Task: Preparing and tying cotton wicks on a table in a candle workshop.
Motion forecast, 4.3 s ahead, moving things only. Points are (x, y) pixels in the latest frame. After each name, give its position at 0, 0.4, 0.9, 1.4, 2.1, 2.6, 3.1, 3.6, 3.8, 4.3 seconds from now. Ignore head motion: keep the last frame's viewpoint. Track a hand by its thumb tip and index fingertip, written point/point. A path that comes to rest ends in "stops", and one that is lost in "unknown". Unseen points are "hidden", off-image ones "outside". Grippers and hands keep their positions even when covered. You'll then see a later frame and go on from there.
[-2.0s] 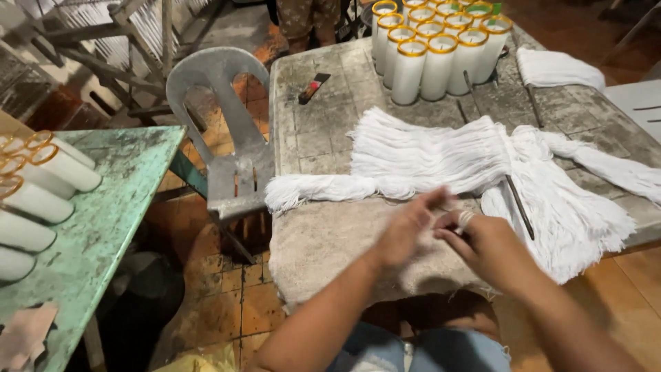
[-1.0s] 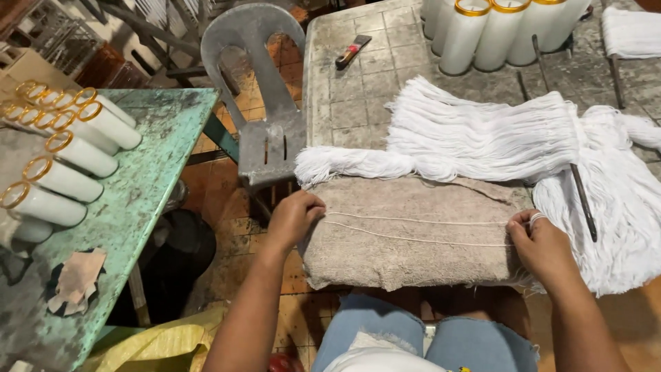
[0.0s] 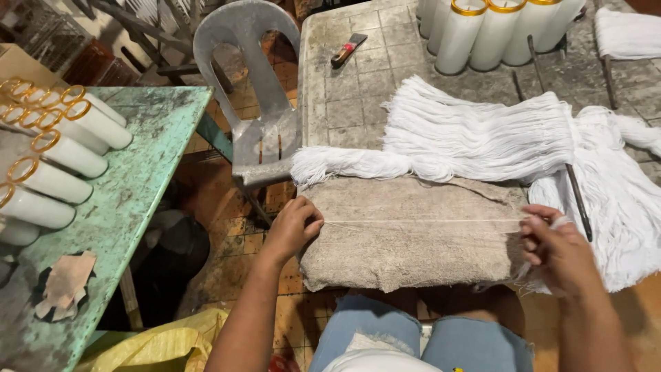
bunch of tied white wicks: (560, 222) (602, 228) (501, 259) (478, 251) (485, 241) (493, 242) (508, 257) (630, 214) (537, 242) (525, 243)
white cotton wick strand: (421, 220) (431, 217) (384, 227) (379, 228) (432, 241) (433, 239) (384, 243) hidden hidden hidden
left hand: (322, 223)/(319, 224) (324, 223)/(322, 223) (453, 245)/(457, 229) (450, 246)/(448, 243) (440, 242)/(438, 238) (441, 239)/(437, 239) (463, 257)/(459, 253) (435, 184)/(431, 180) stops
right hand: (529, 224)/(526, 212) (543, 213)/(573, 189) (454, 243)/(470, 218) (451, 240)/(440, 245) (453, 236)/(450, 240) (463, 235)/(463, 246) (462, 275)/(480, 230) (660, 222)/outside (462, 172)/(465, 167) (437, 183)/(433, 179)

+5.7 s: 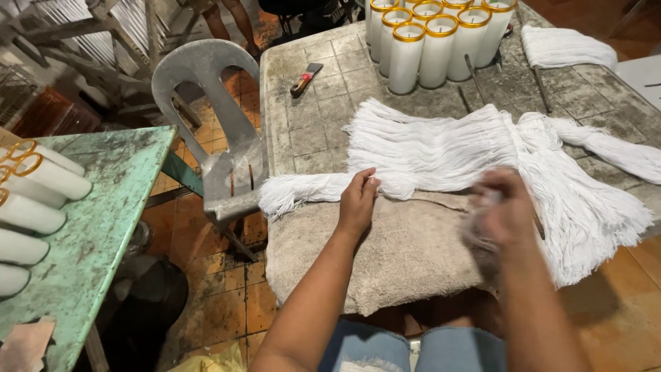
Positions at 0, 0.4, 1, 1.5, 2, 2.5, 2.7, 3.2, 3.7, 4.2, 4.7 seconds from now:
bunch of tied white wicks: (481, 212) (616, 214) (520, 225) (506, 232) (506, 232) (532, 234) (573, 238) (472, 267) (470, 287) (429, 284) (444, 283)
white cotton wick strand: (434, 189) (485, 200) (414, 243) (386, 250) (391, 249) (401, 243) (413, 243) (378, 270) (338, 272) (334, 274) (415, 269)
left hand: (373, 178)/(374, 170) (388, 183)/(391, 171) (344, 259)/(348, 255) (280, 250)/(281, 250) (298, 249)/(297, 250) (308, 257)/(306, 255) (306, 256)/(305, 257) (337, 246)/(343, 233) (413, 277)/(408, 275) (405, 262)/(402, 262) (416, 271)/(412, 273)
right hand: (498, 174)/(499, 177) (573, 209)/(562, 212) (492, 221)/(493, 225) (484, 232)/(482, 237) (484, 232)/(482, 237) (504, 231)/(507, 228) (535, 240)/(546, 223) (428, 265)/(438, 242) (423, 276)/(433, 251) (409, 268)/(411, 268) (423, 264)/(423, 265)

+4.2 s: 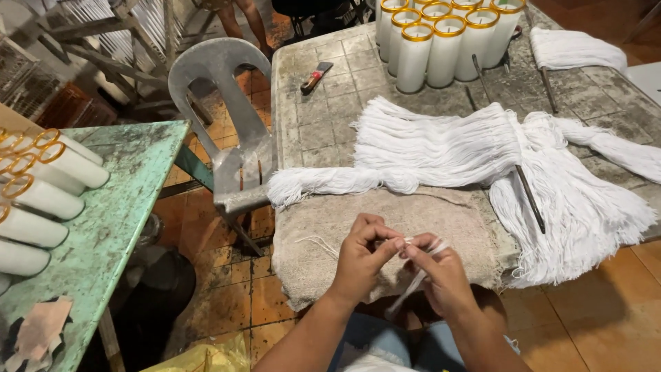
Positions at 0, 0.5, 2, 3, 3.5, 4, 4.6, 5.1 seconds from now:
bunch of tied white wicks: (426, 267) (439, 264) (527, 235) (617, 260) (493, 274) (498, 225) (500, 225) (502, 265)
white cotton wick strand: (336, 253) (411, 250) hidden hidden hidden hidden hidden hidden
white cotton wick strand: hidden hidden hidden hidden (422, 230) (388, 244) (391, 243) (396, 234)
left hand: (402, 242)/(400, 242) (412, 251)/(409, 252) (398, 190)/(397, 183) (386, 183)/(393, 165) (369, 221)/(379, 228) (282, 230)/(285, 233) (303, 240)/(303, 240) (302, 242)/(301, 243)
right hand: (407, 252)/(408, 251) (420, 246)/(420, 247) (431, 187)/(430, 175) (606, 170)/(591, 178) (476, 221)/(476, 231) (475, 230)/(476, 239) (476, 229)/(477, 236) (490, 223)/(494, 220)

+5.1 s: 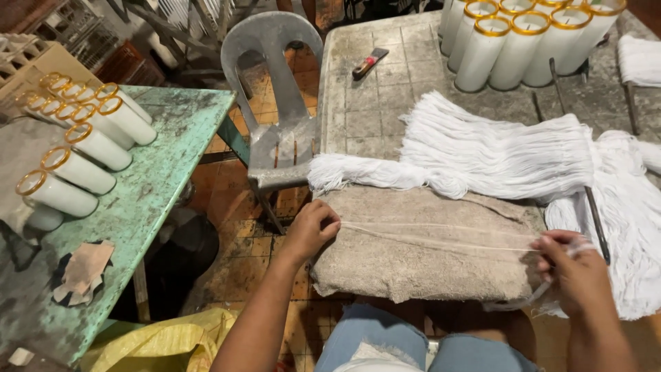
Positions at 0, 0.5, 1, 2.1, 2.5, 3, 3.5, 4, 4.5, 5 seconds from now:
bunch of tied white wicks: (547, 284) (568, 284) (501, 275) (477, 276) (504, 268) (473, 280) (539, 292) (551, 270) (539, 263) (601, 244)
white cotton wick strand: (436, 234) (455, 226) (383, 240) (374, 246) (439, 250) (385, 251) (518, 271) hidden hidden hidden
left hand: (339, 225)/(337, 226) (339, 221)/(334, 224) (453, 264)/(457, 254) (450, 256)/(448, 251) (453, 254)/(449, 252) (457, 256)/(456, 252) (465, 274)/(463, 270) (435, 176)/(436, 172) (434, 178)/(436, 174) (432, 178)/(435, 167)
right hand: (541, 239)/(546, 236) (586, 233)/(620, 224) (450, 264)/(466, 243) (460, 251)/(457, 251) (463, 257)/(461, 256) (480, 269)/(479, 280) (632, 255)/(645, 258) (466, 189)/(465, 182) (458, 186)/(459, 183) (654, 183)/(660, 187)

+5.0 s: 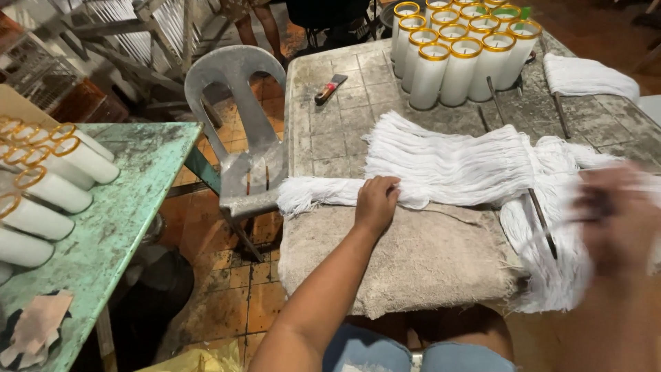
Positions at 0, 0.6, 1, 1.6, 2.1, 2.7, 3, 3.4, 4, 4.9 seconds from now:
bunch of tied white wicks: (547, 238) (505, 238) (498, 302) (500, 300) (500, 303) (536, 282) (504, 302) (509, 305) (437, 299) (443, 287)
white cotton wick strand: hidden (465, 248) (403, 250) (402, 250) (400, 253) (420, 241) (346, 262) (349, 263) (346, 270) (410, 262)
left hand: (397, 191)/(398, 181) (463, 251)/(485, 240) (321, 242)/(320, 251) (317, 238)/(314, 240) (312, 253)/(311, 253) (311, 247)/(309, 249) (402, 260)/(417, 247) (426, 273)/(424, 271) (423, 262)/(420, 258) (423, 263)/(421, 261)
right hand: (580, 180)/(585, 182) (475, 248)/(473, 251) (491, 245)/(490, 247) (492, 241)/(493, 244) (488, 244)/(487, 248) (528, 240)/(550, 230) (428, 280)/(436, 242) (436, 278)/(468, 240) (428, 269)/(428, 271) (445, 255)/(442, 266)

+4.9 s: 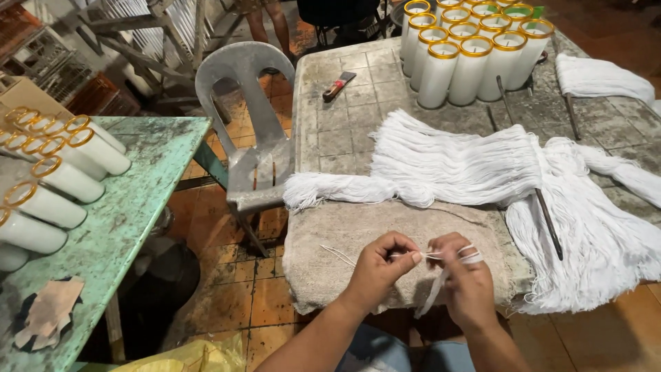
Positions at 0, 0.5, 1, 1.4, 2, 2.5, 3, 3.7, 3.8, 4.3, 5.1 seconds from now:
bunch of tied white wicks: (440, 281) (443, 281) (485, 267) (508, 259) (504, 259) (474, 207) (633, 305) (467, 281) (474, 281) (477, 285) (481, 282)
white cotton wick strand: (408, 255) (354, 267) hidden hidden hidden hidden hidden hidden hidden hidden hidden
white cotton wick strand: hidden hidden hidden hidden hidden (438, 202) (433, 219) (426, 246) (420, 239) (403, 250) (408, 251)
left hand: (421, 257)/(419, 255) (429, 277)/(431, 271) (404, 248)/(406, 252) (416, 197)/(417, 190) (417, 200)/(415, 196) (415, 200)/(414, 194) (415, 185)/(416, 185) (401, 239)/(403, 249) (373, 234)/(374, 245) (305, 216)/(306, 225) (329, 259)/(328, 255)
right hand: (443, 250)/(439, 260) (403, 304)/(422, 259) unknown

